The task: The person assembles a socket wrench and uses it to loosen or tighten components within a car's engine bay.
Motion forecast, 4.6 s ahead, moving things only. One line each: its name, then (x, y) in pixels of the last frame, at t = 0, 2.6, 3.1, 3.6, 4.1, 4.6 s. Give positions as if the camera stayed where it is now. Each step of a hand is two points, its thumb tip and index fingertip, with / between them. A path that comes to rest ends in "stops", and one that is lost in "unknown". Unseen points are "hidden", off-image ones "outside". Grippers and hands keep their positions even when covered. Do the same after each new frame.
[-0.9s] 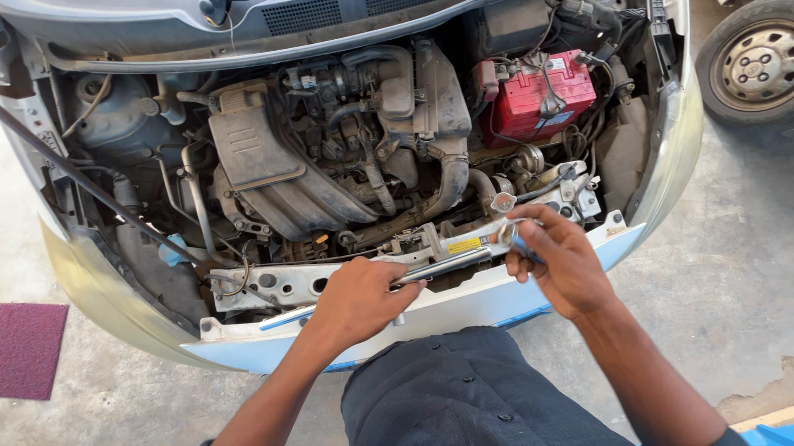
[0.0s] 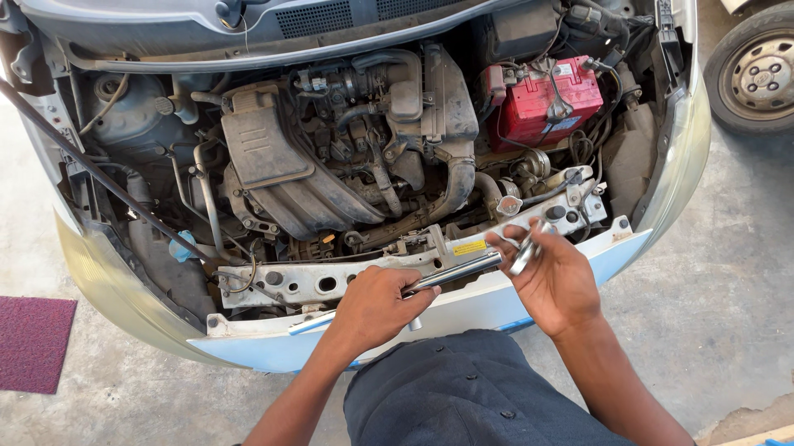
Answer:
long chrome sliding T-bar handle: (403, 290) hidden hidden hidden (416, 257) (417, 283)
short chrome extension bar: (526, 251) outside outside (560, 2) (564, 141) (597, 179)
narrow chrome socket with blue band: (543, 228) hidden hidden outside (622, 102) (701, 118)
right hand: (541, 233)/(531, 231) outside outside outside (606, 118)/(588, 115) (655, 155)/(641, 138)

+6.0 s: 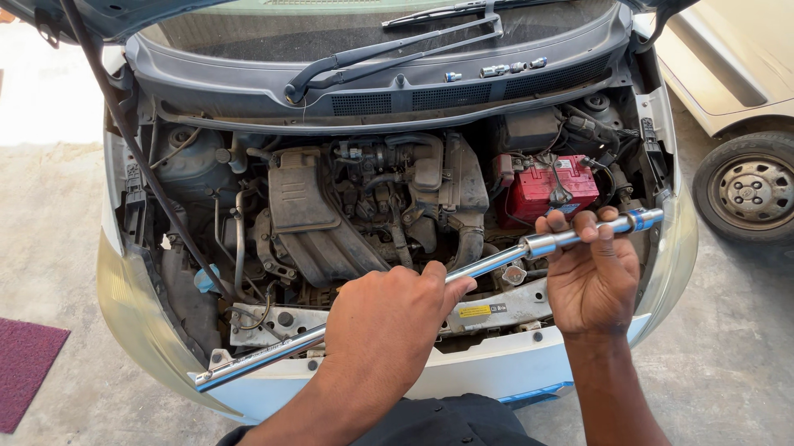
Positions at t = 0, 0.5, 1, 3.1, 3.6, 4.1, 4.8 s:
long chrome sliding T-bar handle: (366, 317) (381, 294) (389, 296) hidden (355, 256) (398, 229) (540, 120)
short chrome extension bar: (573, 237) (573, 241) (548, 248) (457, 73) (460, 82) stops
narrow chrome socket with blue band: (645, 219) (641, 229) (621, 222) hidden hidden hidden hidden
left hand: (468, 289)/(422, 301) (461, 276)/(428, 292) (429, 286)/(406, 306) unknown
right hand: (608, 229)/(606, 219) (585, 240)/(602, 224) (555, 246)/(573, 230) (458, 78)/(449, 74) (458, 75)/(455, 68) (431, 264)/(427, 260) (545, 128)/(548, 116)

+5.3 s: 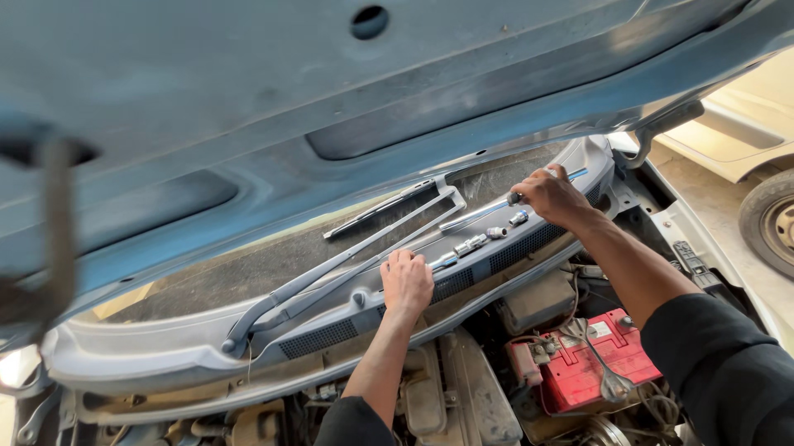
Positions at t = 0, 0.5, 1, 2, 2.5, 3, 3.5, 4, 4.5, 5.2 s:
short chrome extension bar: (437, 263) (427, 252) (411, 332) outside outside outside outside outside outside outside
wide chrome socket with blue band: (406, 275) (406, 275) (406, 275) (406, 275) (406, 275) (407, 262) outside outside outside outside
left hand: (431, 268)/(424, 264) (421, 260)/(424, 256) (396, 337)/(416, 332) outside unknown
right hand: (523, 196)/(514, 193) (523, 201)/(509, 189) (442, 360)/(436, 354) outside (426, 289)/(439, 282) (396, 260)/(403, 261) outside outside outside outside

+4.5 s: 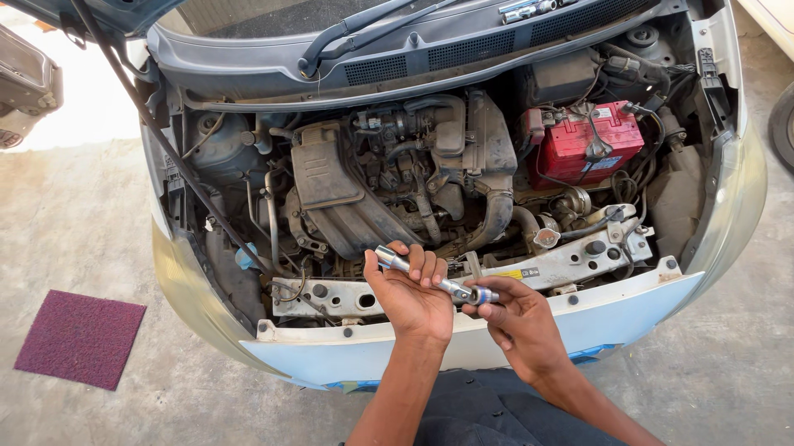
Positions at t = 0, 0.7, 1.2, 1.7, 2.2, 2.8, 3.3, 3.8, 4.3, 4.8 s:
short chrome extension bar: (423, 274) (420, 281) (414, 280) (447, 291) (475, 375) (501, 412) (503, 375) (496, 367) (511, 396) (494, 363)
wide chrome socket with blue band: (485, 296) (469, 307) (469, 307) (503, 290) (533, 377) (547, 409) hidden hidden hidden (521, 358)
left hand: (370, 249)/(402, 258) (364, 257)/(406, 273) (365, 251)/(401, 271) (417, 270)/(436, 286) (474, 374)/(450, 387) unknown
right hand: (482, 305)/(478, 282) (463, 317)/(469, 293) (467, 317)/(467, 286) (499, 305)/(491, 276) (531, 390)/(522, 364) (546, 421)/(541, 404) (529, 387)/(545, 355) (524, 387)/(539, 361) (526, 416)/(541, 397) (508, 383)/(510, 362)

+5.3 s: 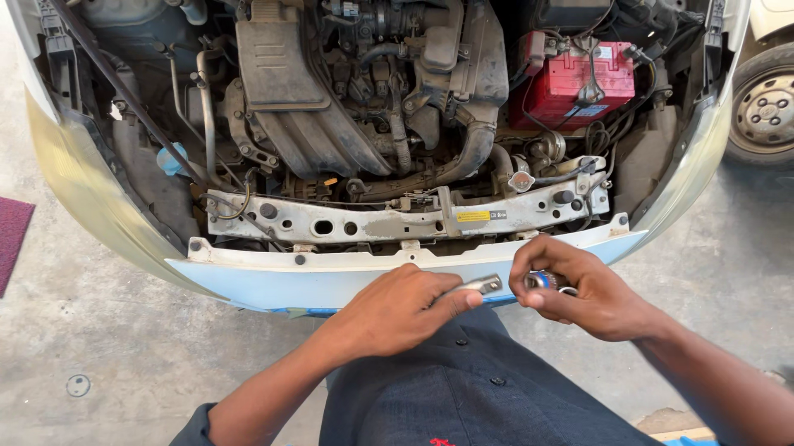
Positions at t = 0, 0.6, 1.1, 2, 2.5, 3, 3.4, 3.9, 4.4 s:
short chrome extension bar: (469, 289) (465, 246) (456, 242) (491, 285) (496, 294) (509, 304) (513, 285) (498, 317) (486, 341)
narrow chrome socket with blue band: hidden hidden (534, 265) (538, 251) (540, 269) (570, 297) (584, 280) (566, 312) (536, 341)
wide chrome socket with blue band: (540, 281) (505, 274) (486, 281) (474, 322) (477, 328) (466, 328) (447, 292) hidden hidden
left hand: (478, 296)/(447, 317) (457, 238)/(481, 263) (497, 255)/(479, 257) (494, 347)/(472, 318) (495, 356)/(477, 328) (462, 360)/(511, 320) (461, 306)/(486, 286) (480, 297)/(478, 326) (497, 355)/(443, 371)
right hand: (527, 299)/(520, 284) (492, 289)/(501, 244) (532, 286)/(542, 227) (533, 272)/(523, 240) (525, 300)/(519, 272) (532, 313)/(529, 300) (548, 294)/(545, 272) (530, 323)/(525, 303) (531, 362)/(532, 333)

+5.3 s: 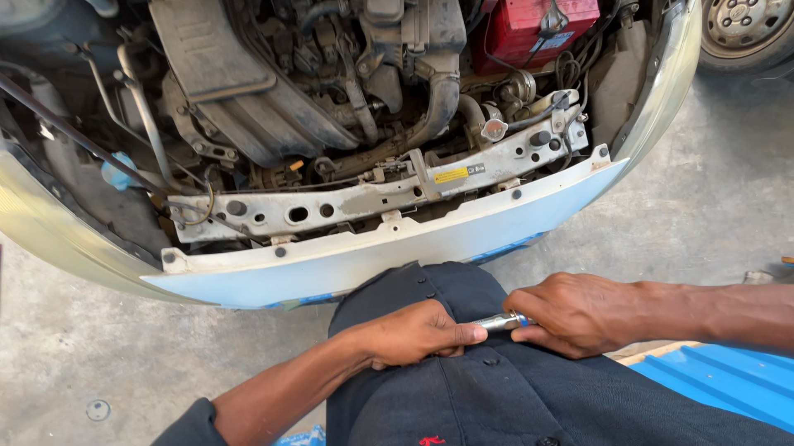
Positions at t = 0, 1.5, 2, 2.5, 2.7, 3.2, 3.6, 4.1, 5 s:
short chrome extension bar: (484, 326) (380, 186) (401, 193) (396, 183) (403, 182) (444, 178) (433, 7) outside outside
narrow chrome socket with blue band: (522, 320) (359, 127) (399, 165) (393, 148) (396, 146) (431, 157) (390, 13) outside outside
left hand: (483, 330)/(436, 362) (389, 175)/(413, 190) (386, 186)/(391, 210) (394, 186)/(404, 213) (404, 190)/(416, 220) (420, 204)/(418, 209) (409, 192)/(411, 199) (373, 162)/(378, 167) outside
right hand: (520, 342)/(521, 319) (422, 206)/(424, 180) outside outside (417, 88)/(413, 88) (446, 187)/(444, 193) (434, 20)/(426, 2) outside outside

